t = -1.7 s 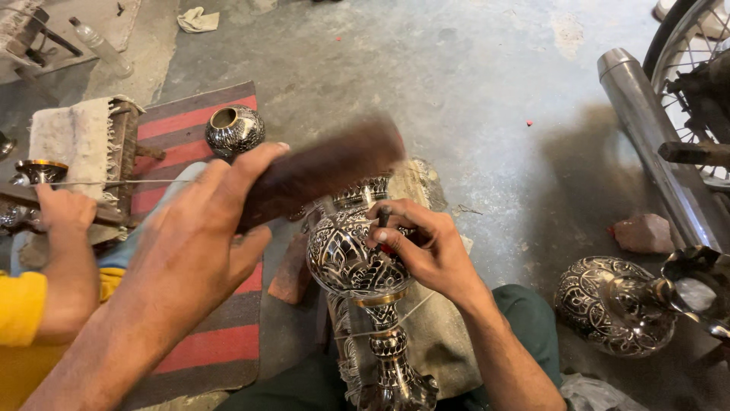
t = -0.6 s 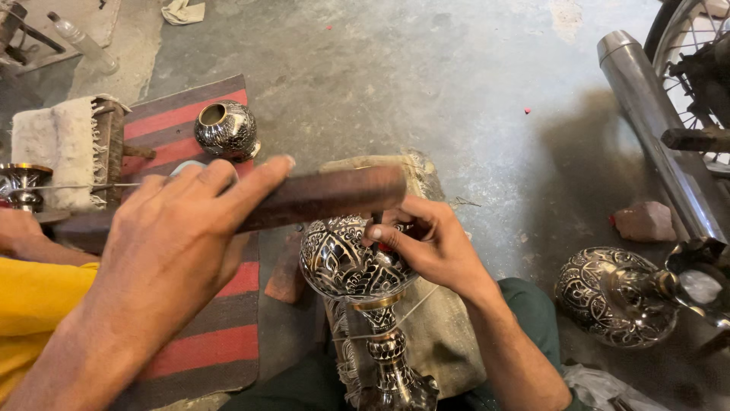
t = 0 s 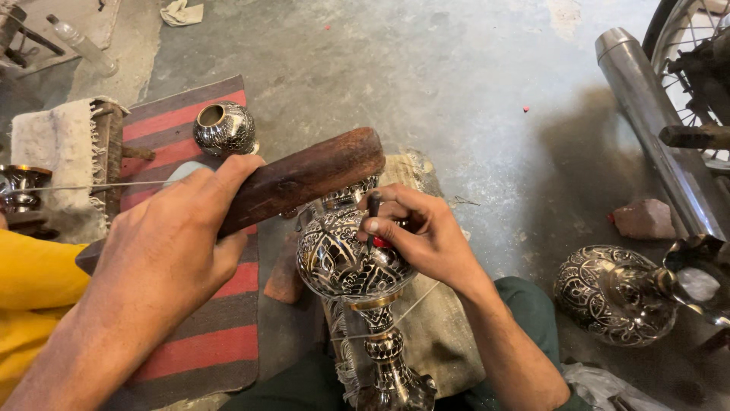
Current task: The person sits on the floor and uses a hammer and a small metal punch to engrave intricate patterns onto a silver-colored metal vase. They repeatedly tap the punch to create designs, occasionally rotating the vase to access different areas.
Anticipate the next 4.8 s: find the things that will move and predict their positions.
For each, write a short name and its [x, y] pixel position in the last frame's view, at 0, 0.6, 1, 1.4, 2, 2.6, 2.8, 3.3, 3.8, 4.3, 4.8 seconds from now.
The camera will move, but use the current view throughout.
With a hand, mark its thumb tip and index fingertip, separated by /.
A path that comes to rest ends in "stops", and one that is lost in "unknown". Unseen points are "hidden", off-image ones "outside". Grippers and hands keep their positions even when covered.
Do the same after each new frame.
dark wooden mallet stick: [249, 196] [251, 190] [254, 189] [263, 191] [265, 197] [222, 230] [250, 349] [310, 397] [340, 370] stops
small metal punch: [372, 223] [371, 219] [371, 219] [373, 216] [376, 219] [415, 193] [434, 202] [445, 192] [416, 186] [421, 186] [445, 233]
left hand: [245, 228]/[252, 161] [246, 228]/[259, 158] [253, 225]/[266, 155] [259, 225]/[281, 151] [260, 228]/[284, 149] [221, 272]/[215, 202] [267, 362]/[245, 302] [319, 389]/[311, 341] [290, 237]/[305, 220] [290, 241]/[308, 220] [342, 358]/[348, 341]
right hand: [370, 225]/[362, 206] [369, 224]/[360, 204] [369, 224]/[360, 206] [370, 224]/[364, 212] [373, 225]/[364, 211] [410, 198]/[404, 185] [424, 201]/[424, 205] [430, 189]/[440, 189] [407, 162]/[409, 187] [410, 172]/[414, 195] [434, 234]/[435, 245]

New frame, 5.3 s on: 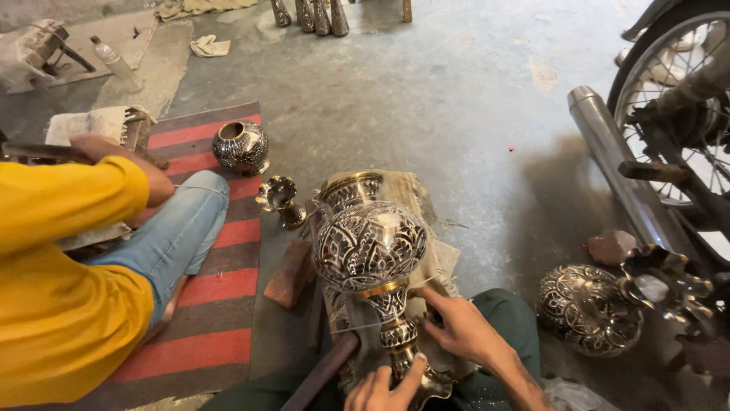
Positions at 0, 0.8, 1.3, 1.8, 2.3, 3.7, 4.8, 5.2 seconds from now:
dark wooden mallet stick: [306, 390] [306, 390] outside [278, 410] [293, 321] [269, 315] [286, 296] [278, 298]
small metal punch: [450, 250] [475, 287] [381, 269] [378, 270] [375, 272] stops
large engraved silver pedestal vase: [374, 267] [380, 301] stops
left hand: [401, 381]/[421, 355] outside/[420, 384] outside/[299, 394] outside/[278, 383] [286, 342]/[276, 268] [270, 331]/[250, 263] [266, 314]/[270, 254] [273, 318]/[272, 254]
right hand: [421, 322]/[415, 296] [475, 293]/[466, 281] [383, 282]/[373, 268] [379, 282]/[368, 265] [378, 287]/[361, 265] [374, 283]/[366, 261] [372, 280]/[362, 268] [374, 280]/[359, 261]

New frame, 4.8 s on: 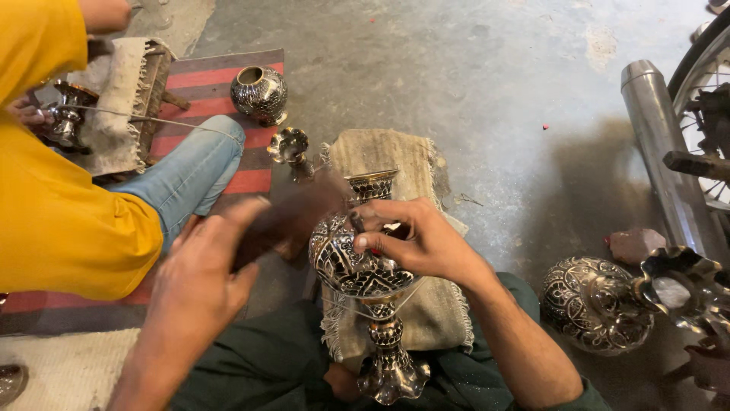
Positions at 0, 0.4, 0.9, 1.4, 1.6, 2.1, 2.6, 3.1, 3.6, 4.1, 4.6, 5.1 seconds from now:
dark wooden mallet stick: [251, 242] [239, 241] [260, 243] [253, 237] [252, 246] [251, 313] [263, 284] [254, 293] [259, 283] [271, 272] [264, 267] [273, 271]
small metal punch: [358, 228] [360, 229] [361, 233] [362, 233] [362, 234] [375, 244] [372, 249] [376, 242] stops
left hand: [247, 260]/[254, 200] [253, 265]/[255, 200] [252, 261]/[254, 197] [250, 258]/[255, 194] [237, 264]/[255, 207] [269, 325]/[240, 261] [261, 299]/[258, 234] [251, 306]/[248, 242] [267, 292]/[246, 222] [265, 290]/[267, 220] [269, 292]/[264, 224] [264, 287]/[262, 222]
right hand: [358, 241]/[351, 228] [360, 242]/[348, 220] [359, 242]/[353, 234] [361, 247]/[352, 231] [363, 246]/[355, 235] [375, 256]/[364, 228] [373, 263]/[363, 247] [374, 253]/[363, 234] [373, 255]/[364, 229] [374, 251]/[367, 231] [375, 249]/[364, 225] [376, 249]/[362, 226]

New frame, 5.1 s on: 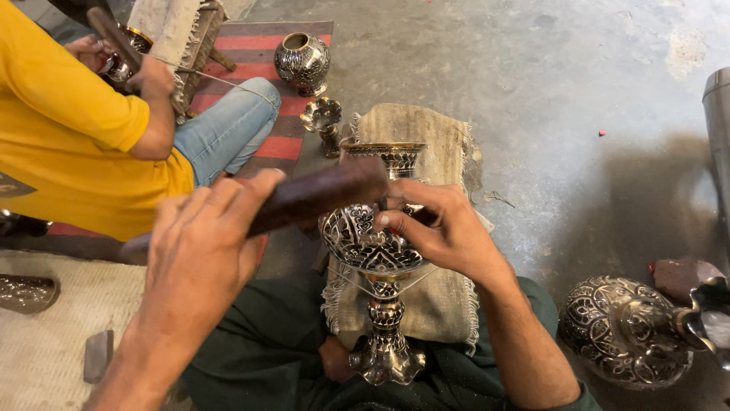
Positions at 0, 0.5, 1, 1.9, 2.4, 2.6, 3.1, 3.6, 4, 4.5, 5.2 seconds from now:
dark wooden mallet stick: [265, 210] [257, 207] [247, 208] [328, 307] [328, 307] [328, 307] [291, 356] [248, 333] [238, 309] [227, 264] [204, 281]
small metal punch: [383, 210] [383, 210] [382, 212] [480, 153] [467, 161] [451, 164] [452, 207] [337, 212] [345, 218] [343, 231] [348, 214]
left hand: [261, 234]/[266, 163] [258, 238]/[267, 163] [258, 234]/[268, 159] [307, 300]/[295, 262] [315, 190]/[334, 182] [315, 196]/[329, 185] [309, 370]/[308, 336] [280, 346]/[268, 313] [266, 315]/[243, 261] [248, 280]/[234, 215] [241, 291]/[211, 229]
right hand: [384, 217]/[372, 189] [383, 220]/[373, 196] [382, 223]/[373, 201] [460, 144]/[470, 153] [452, 141]/[457, 164] [441, 156]/[440, 166] [453, 208]/[447, 195] [339, 228]/[350, 220] [343, 234]/[342, 206] [340, 241]/[334, 223] [346, 229]/[346, 202]

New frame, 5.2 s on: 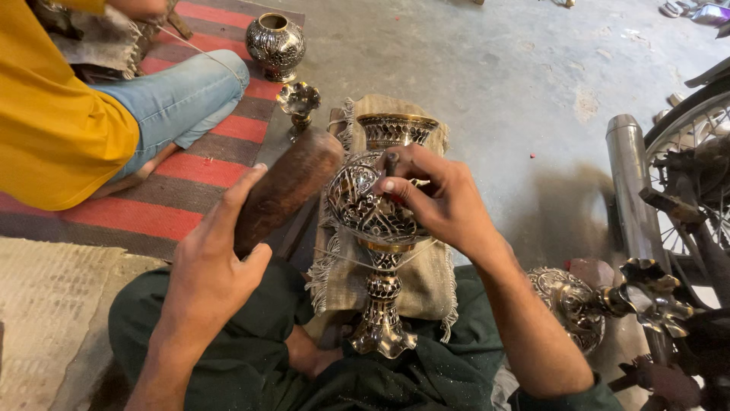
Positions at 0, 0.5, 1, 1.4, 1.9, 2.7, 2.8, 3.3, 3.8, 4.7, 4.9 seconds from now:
dark wooden mallet stick: [258, 219] [268, 205] [268, 162] [275, 169] [264, 160] [272, 157] [278, 169] [282, 197] [281, 293] [311, 239] [298, 234]
small metal punch: [389, 174] [388, 180] [381, 165] [382, 170] [383, 164] [380, 162] [382, 169] [386, 182] [411, 196] [398, 204] [391, 198]
left hand: [267, 247]/[256, 170] [269, 237]/[265, 152] [259, 198]/[270, 107] [266, 202]/[276, 120] [271, 201]/[276, 118] [271, 190]/[270, 107] [266, 196]/[275, 115] [262, 225]/[283, 155] [296, 307]/[264, 248] [284, 258]/[297, 193] [276, 258]/[282, 191]
right hand: [387, 187]/[385, 163] [385, 197]/[383, 165] [379, 177]/[375, 152] [379, 180]/[376, 158] [380, 176]/[376, 148] [377, 176]/[377, 155] [377, 179]/[375, 151] [390, 197]/[383, 180] [410, 211]/[401, 189] [400, 217]/[391, 199] [394, 214]/[383, 194]

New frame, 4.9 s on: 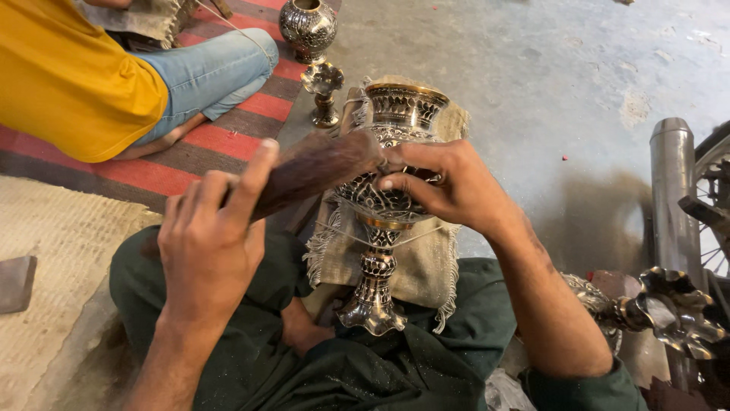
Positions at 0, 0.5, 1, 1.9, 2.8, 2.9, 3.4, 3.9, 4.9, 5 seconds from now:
dark wooden mallet stick: [274, 187] [264, 200] [282, 164] [284, 170] [289, 168] [294, 158] [288, 170] [274, 304] [331, 261] [331, 261]
small metal punch: [384, 170] [399, 166] [398, 167] [397, 167] [401, 168] [401, 159] [399, 168] [425, 174] [496, 139] [503, 125]
large engraved silver pedestal vase: [390, 195] [390, 195] [390, 195] [390, 195] [390, 195] [390, 195] [390, 195] [390, 195] [397, 186] [403, 173]
left hand: [263, 218]/[265, 145] [268, 233]/[261, 148] [261, 183]/[283, 111] [271, 196]/[290, 121] [278, 195]/[286, 122] [271, 183]/[291, 115] [265, 190]/[293, 122] [284, 324]/[275, 271] [383, 193]/[359, 114] [384, 175]/[360, 104]
right hand: [386, 187]/[377, 165] [398, 176]/[397, 150] [393, 172]/[395, 150] [398, 176]/[397, 158] [398, 174]/[395, 154] [401, 168]/[397, 139] [398, 177]/[393, 162] [401, 199]/[432, 177] [493, 127]/[480, 152] [498, 114]/[487, 139]

